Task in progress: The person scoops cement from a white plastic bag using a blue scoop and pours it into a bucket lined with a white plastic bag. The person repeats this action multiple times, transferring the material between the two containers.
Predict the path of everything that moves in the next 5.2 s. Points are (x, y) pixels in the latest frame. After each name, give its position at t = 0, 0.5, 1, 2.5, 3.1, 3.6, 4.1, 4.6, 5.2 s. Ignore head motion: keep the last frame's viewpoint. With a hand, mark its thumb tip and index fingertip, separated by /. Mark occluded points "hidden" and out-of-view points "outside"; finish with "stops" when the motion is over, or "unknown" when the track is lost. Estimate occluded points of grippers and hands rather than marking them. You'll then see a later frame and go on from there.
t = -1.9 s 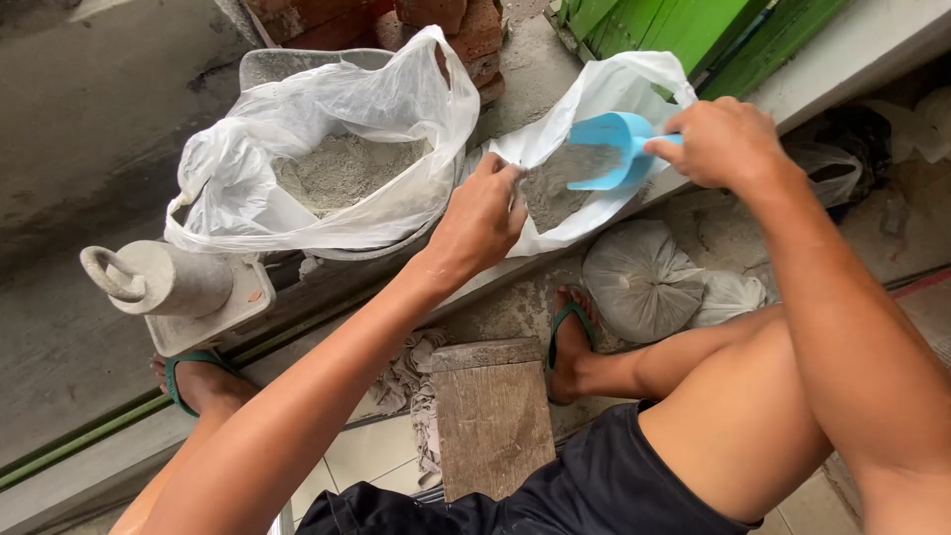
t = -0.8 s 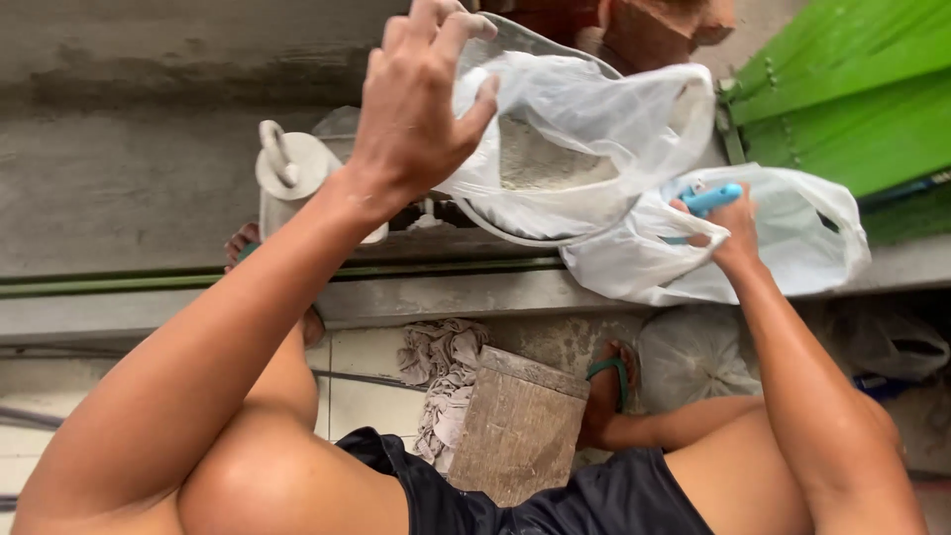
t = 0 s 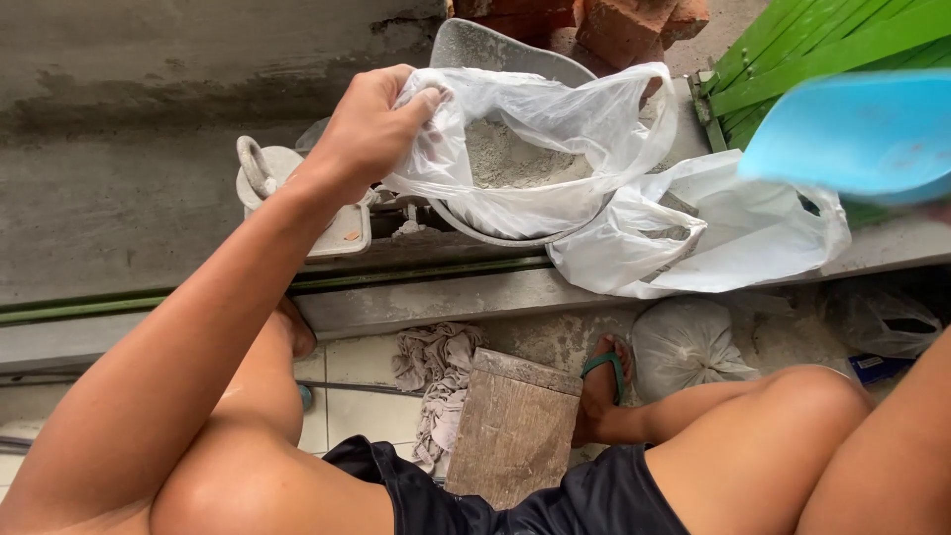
blue plastic scoop: (869, 137) (598, 141) (549, 141) (544, 133) (574, 116) (656, 114) (894, 135) (917, 250) (698, 205)
large white plastic bag of cement: (528, 144) (506, 155) (510, 154) (515, 156) (507, 156) (518, 151) (523, 139) stops
smaller white plastic bag: (698, 227) (698, 227) (698, 227) (698, 227) (698, 227) (698, 227) (698, 227) (698, 227) (721, 215)
left hand: (442, 91)/(445, 110) (446, 102)/(458, 118) (446, 121)/(482, 90) (477, 130)/(502, 59) (451, 90)/(453, 28) (464, 75)/(450, 50) outside (655, 236)/(732, 226) (643, 250)/(625, 245)
right hand: (882, 140)/(887, 98) (604, 187)/(597, 132) (543, 178)/(513, 139) (539, 123)/(538, 93) (611, 102)/(607, 76) (738, 121)/(711, 86) outside outside (686, 220)/(693, 183)

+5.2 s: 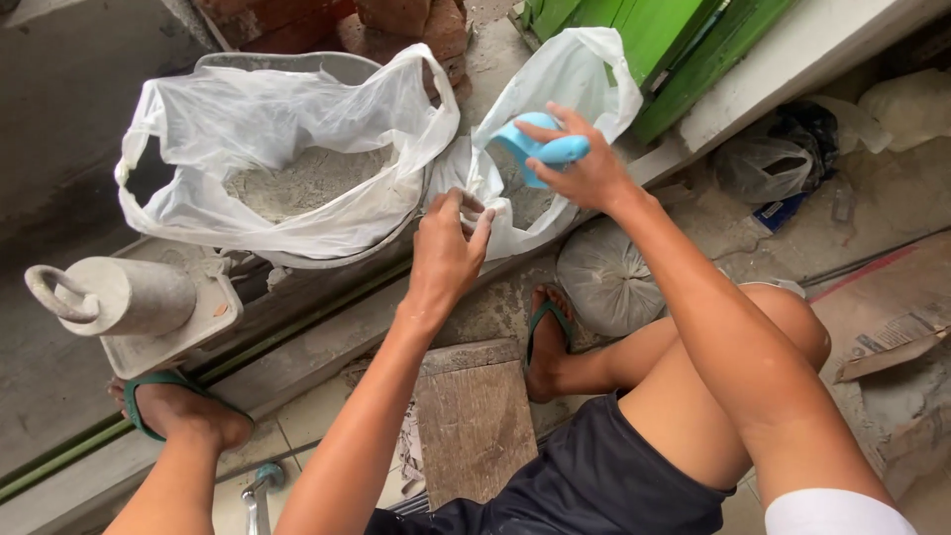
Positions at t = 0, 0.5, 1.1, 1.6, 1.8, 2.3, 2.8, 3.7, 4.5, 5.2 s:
blue plastic scoop: (535, 144) (517, 173) (508, 184) (535, 114) (540, 119) (518, 185) (525, 159) (650, 7) (348, 116) (322, 135)
large white plastic bag of cement: (297, 166) (297, 166) (297, 166) (297, 166) (297, 166) (297, 166) (297, 166) (297, 166) (297, 168) (250, 177)
smaller white plastic bag: (547, 149) (537, 141) (526, 140) (508, 149) (507, 156) (511, 139) (513, 118) (504, 138) stops
left hand: (491, 211)/(476, 212) (466, 211)/(475, 198) (463, 215)/(473, 200) (479, 217)/(479, 193) (491, 226)/(486, 194) (479, 190)/(473, 150) (526, 167)/(502, 118) (547, 284)/(517, 199) (212, 144)/(206, 178) (111, 128)/(128, 149)
right hand: (531, 163)/(520, 126) (515, 189)/(500, 168) (496, 188)/(480, 169) (529, 125)/(518, 101) (534, 120)/(522, 94) (495, 206)/(489, 183) (490, 177)/(481, 152) outside (373, 159)/(324, 100) (323, 152)/(296, 119)

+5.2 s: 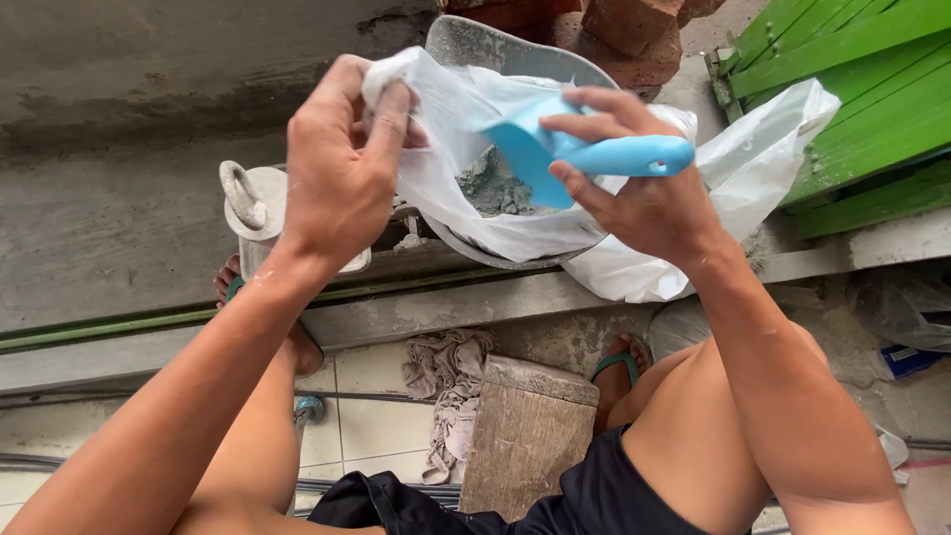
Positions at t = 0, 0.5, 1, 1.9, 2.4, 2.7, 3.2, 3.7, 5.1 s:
blue plastic scoop: (565, 149) (556, 180) (567, 218) (591, 143) (539, 155) (563, 146) (564, 155) (584, 147) (632, 108)
large white plastic bag of cement: (483, 166) (503, 166) (508, 152) (522, 152) (523, 144) (526, 142) (534, 142) (522, 145) (522, 154)
left hand: (408, 88)/(409, 110) (462, 12)/(436, 18) (653, 87)/(654, 113) (496, 139)/(441, 51) (456, 86)/(458, 112) (481, 69)/(481, 96) (494, 74)/(489, 95) (500, 62)/(470, 69) (458, 33)/(472, 27)
right hand: (556, 165)/(547, 125) (545, 218)/(526, 183) (545, 226)/(529, 202) (571, 165)/(571, 127) (523, 175)/(525, 136) (566, 145)/(558, 114) (569, 152)/(560, 118) (612, 133)/(597, 102) (711, 125)/(687, 84)

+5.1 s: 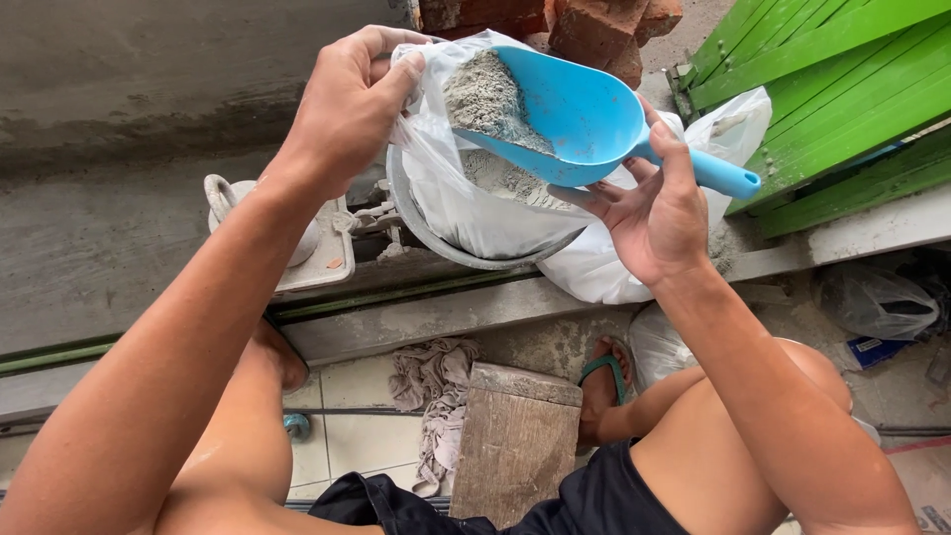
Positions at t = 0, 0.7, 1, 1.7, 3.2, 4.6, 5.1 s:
blue plastic scoop: (587, 119) (678, 110) (795, 114) (943, 164) (862, 174) (830, 191) (775, 217)
large white plastic bag of cement: (490, 163) (508, 172) (522, 172) stops
smaller white plastic bag: (639, 223) (639, 223) (639, 223) (673, 207) (653, 222) (659, 239) (670, 234)
left hand: (424, 54)/(437, 48) (453, 46)/(430, 54) (568, 30)/(555, 29) (699, 270)/(683, 245) (608, 284)/(597, 251) (641, 251)/(633, 217) (620, 279)/(630, 192)
right hand: (655, 131)/(636, 97) (793, 137)/(750, 90) (931, 153)/(859, 101) outside outside/(906, 153) (936, 179)/(872, 185) (856, 186)/(834, 203)

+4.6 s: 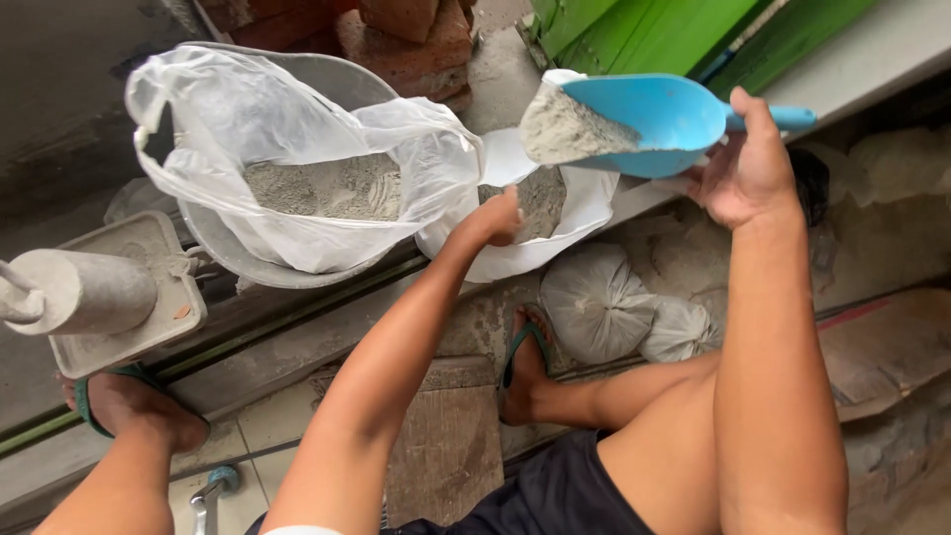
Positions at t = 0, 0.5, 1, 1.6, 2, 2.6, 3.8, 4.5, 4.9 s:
blue plastic scoop: (654, 125) (618, 159) (514, 149) (500, 195) (504, 174) (554, 128) (524, 168) (661, 80) (478, 58)
smaller white plastic bag: (535, 201) (535, 195) (519, 194) (526, 181) (529, 194) (537, 186) (515, 194) (452, 227) (452, 227)
left hand: (520, 217)/(508, 184) (502, 251)/(487, 162) (516, 278)/(485, 196) (455, 311)/(454, 270) (476, 281)/(473, 256) (458, 279)/(458, 264) (462, 291)/(466, 283) (253, 111)/(119, 13) (246, 159)/(212, 141)
right hand: (734, 95)/(689, 111) (676, 115)/(665, 134) (503, 172)/(491, 131) (496, 207)/(496, 179) (490, 178)/(506, 147) (543, 150)/(539, 125) (514, 163)/(515, 140) (757, 97)/(741, 66) (600, 63)/outside

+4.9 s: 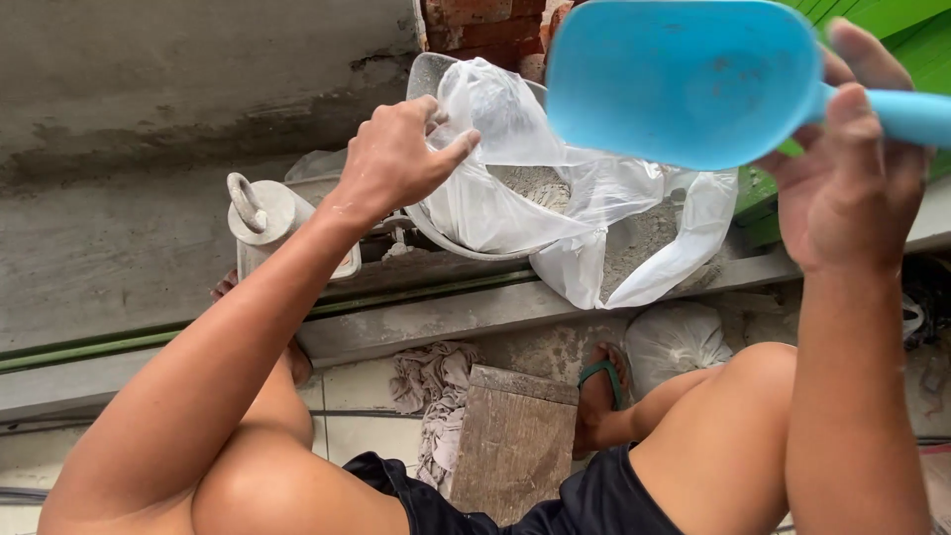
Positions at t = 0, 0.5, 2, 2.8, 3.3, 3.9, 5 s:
blue plastic scoop: (721, 86) (604, 164) (537, 161) (522, 177) (534, 173) (551, 144) (599, 114)
large white plastic bag of cement: (505, 166) (488, 164) (497, 169) (487, 169) (485, 176) (478, 173) (493, 162)
left hand: (477, 136)/(443, 121) (435, 127)/(431, 144) (473, 78)/(448, 100) (481, 78)/(460, 100) (498, 81)/(480, 97) (465, 82)/(469, 68) (425, 78)/(432, 81)
right hand: (849, 100)/(844, 37) (609, 191)/(596, 146) (524, 189)/(510, 157) (523, 172)/(514, 143) (537, 159)/(528, 144) (586, 136)/(579, 120) (692, 125)/(658, 114)

